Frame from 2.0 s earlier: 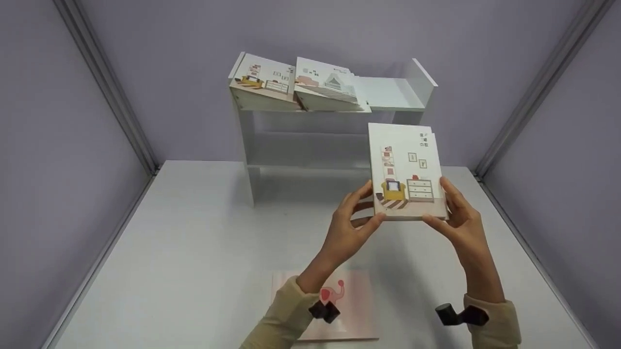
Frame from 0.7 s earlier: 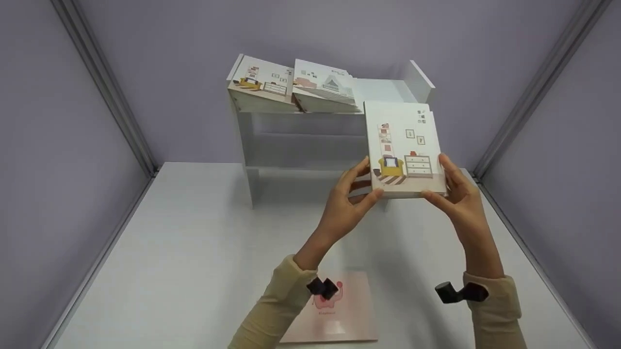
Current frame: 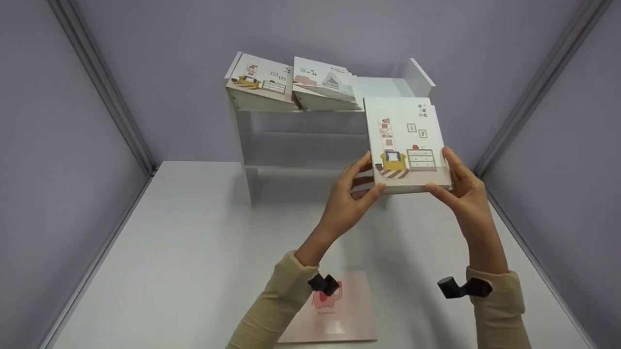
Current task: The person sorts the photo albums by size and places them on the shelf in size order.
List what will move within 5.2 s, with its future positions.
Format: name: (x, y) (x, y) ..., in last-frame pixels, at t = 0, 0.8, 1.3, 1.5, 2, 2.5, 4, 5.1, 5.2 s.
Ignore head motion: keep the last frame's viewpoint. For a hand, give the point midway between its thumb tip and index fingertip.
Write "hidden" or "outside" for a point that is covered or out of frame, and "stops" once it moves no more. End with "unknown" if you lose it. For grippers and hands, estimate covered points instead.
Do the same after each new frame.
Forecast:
white photo album with yellow armchair illustration: (406, 143) (403, 133) (400, 126) (399, 123) (399, 118) (398, 113) (396, 105) (394, 101) (394, 100)
left hand: (378, 168) (375, 157) (372, 149) (373, 144) (374, 139) (377, 135) (380, 123) stops
right hand: (436, 166) (432, 155) (429, 149) (428, 146) (429, 139) (428, 134) (428, 126) (421, 129) (421, 128)

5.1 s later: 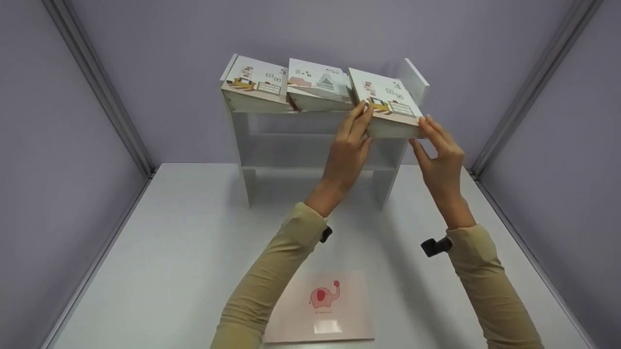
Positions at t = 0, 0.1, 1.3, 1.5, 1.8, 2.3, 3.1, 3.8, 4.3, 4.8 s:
white photo album with yellow armchair illustration: (387, 101) (387, 100) (382, 94) (382, 93) (381, 91) (379, 89) (378, 86) stops
left hand: (372, 121) (372, 120) (367, 108) (366, 106) (363, 104) (362, 101) (362, 102) (361, 101) (362, 96) (354, 100)
right hand: (415, 128) (414, 127) (411, 119) (410, 118) (409, 116) (407, 114) (406, 110) (404, 107) (403, 106) (405, 114)

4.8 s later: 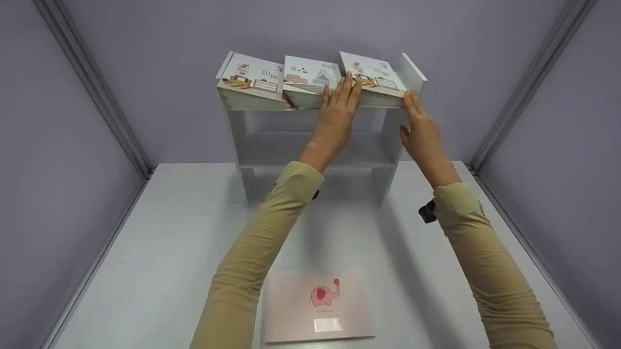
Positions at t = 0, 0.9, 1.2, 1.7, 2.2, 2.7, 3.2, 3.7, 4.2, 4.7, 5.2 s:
left hand: (351, 97) (354, 111) (355, 115) (354, 124) (348, 136) (344, 142) (339, 150) (334, 159) (328, 167) (322, 173) (317, 181)
right hand: (402, 109) (400, 113) (400, 116) (397, 124) (387, 136) (386, 145) (381, 156) (381, 166) (381, 175) (376, 183) (374, 194)

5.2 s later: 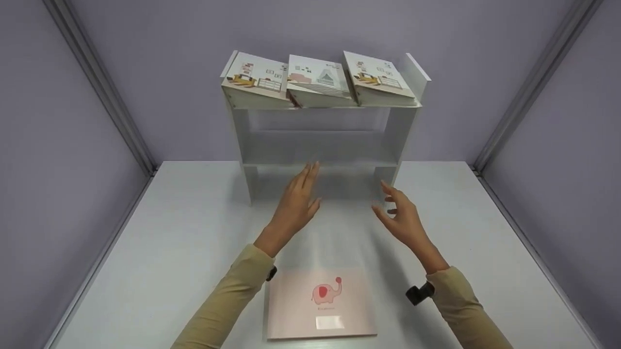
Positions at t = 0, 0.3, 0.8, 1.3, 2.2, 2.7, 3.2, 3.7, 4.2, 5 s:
left hand: (320, 180) (318, 184) (316, 193) (311, 207) (298, 228) (285, 247) (281, 262) (281, 266) (282, 269) (283, 274)
right hand: (376, 193) (376, 197) (373, 204) (370, 216) (364, 237) (365, 250) (367, 271) (365, 276) (363, 278) (363, 281)

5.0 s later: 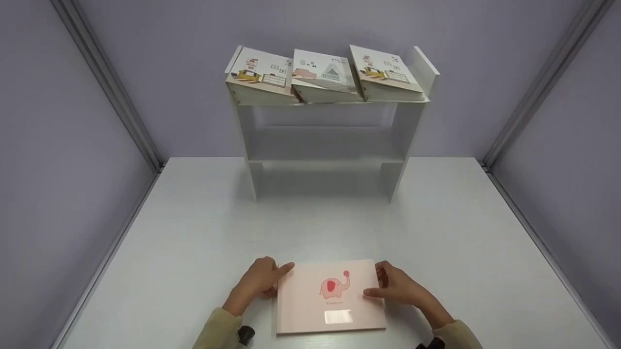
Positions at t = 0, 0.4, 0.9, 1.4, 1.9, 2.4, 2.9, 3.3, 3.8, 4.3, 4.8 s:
pink elephant photo album: (330, 296) (333, 292) (334, 289) (334, 289) (334, 288) (333, 285) (335, 282) (335, 278) (337, 271) (337, 265) (338, 257)
left hand: (288, 270) (292, 273) (294, 271) (294, 280) (295, 289) (295, 287) (296, 283) (296, 280) (296, 274) (297, 269) (298, 264)

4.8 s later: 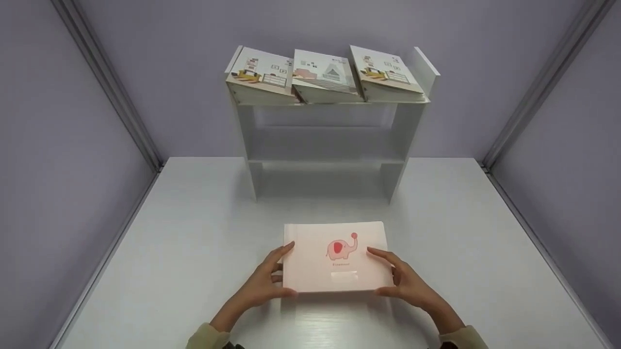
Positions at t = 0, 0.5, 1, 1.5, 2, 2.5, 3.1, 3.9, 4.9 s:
pink elephant photo album: (338, 258) (337, 251) (336, 244) (334, 237) (331, 230) (327, 224) (326, 217) (321, 208) (317, 190)
left hand: (298, 264) (297, 261) (295, 254) (293, 248) (290, 241) (287, 234) (286, 228) (283, 220) (281, 205)
right hand: (369, 268) (371, 262) (369, 255) (368, 249) (364, 242) (363, 234) (360, 228) (356, 219) (352, 202)

